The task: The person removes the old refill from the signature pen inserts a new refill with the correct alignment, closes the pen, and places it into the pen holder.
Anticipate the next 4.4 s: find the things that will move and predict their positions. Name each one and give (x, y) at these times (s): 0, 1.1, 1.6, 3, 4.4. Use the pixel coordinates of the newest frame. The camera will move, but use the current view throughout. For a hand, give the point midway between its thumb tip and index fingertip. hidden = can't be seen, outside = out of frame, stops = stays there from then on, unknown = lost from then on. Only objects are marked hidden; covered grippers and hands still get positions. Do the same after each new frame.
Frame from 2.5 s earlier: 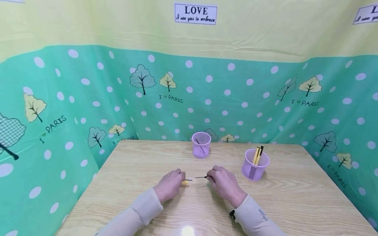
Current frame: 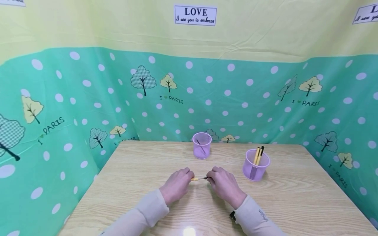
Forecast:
left hand: (187, 181) (192, 182) (193, 183) (193, 183) (196, 182)

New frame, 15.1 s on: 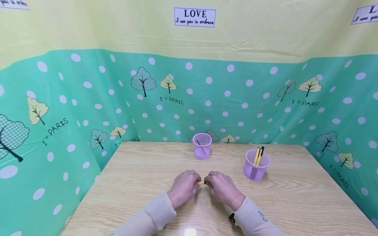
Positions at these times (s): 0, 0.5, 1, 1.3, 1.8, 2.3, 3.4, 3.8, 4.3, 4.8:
yellow pen barrel: (200, 183) (200, 182) (196, 180) (196, 179) (195, 177) (194, 177) (194, 172) stops
left hand: (197, 185) (198, 185) (198, 180) (196, 177) (192, 178) (191, 179) (192, 172) (192, 171) (191, 169) (190, 167)
right hand: (204, 185) (204, 185) (205, 183) (205, 183) (205, 181) (205, 181) (204, 180) (204, 179) (205, 179) (208, 179)

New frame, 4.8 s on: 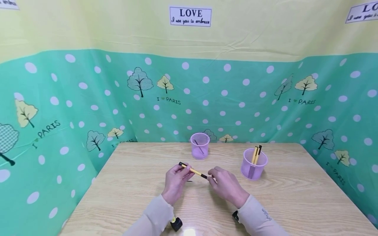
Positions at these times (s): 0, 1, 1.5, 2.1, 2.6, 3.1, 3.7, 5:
yellow pen barrel: (191, 169) (190, 165) (190, 165) (191, 163) (191, 162) (194, 161) (199, 159) (209, 154)
black pen tip section with refill: (205, 177) (206, 174) (206, 172) (206, 171) (207, 170) (211, 170) (216, 169) (226, 165)
left hand: (187, 167) (187, 164) (187, 163) (187, 161) (186, 159) (188, 158) (192, 155) (202, 149)
right hand: (206, 178) (225, 170) (234, 166) (245, 162) (253, 159) (259, 160) (257, 160) (256, 163)

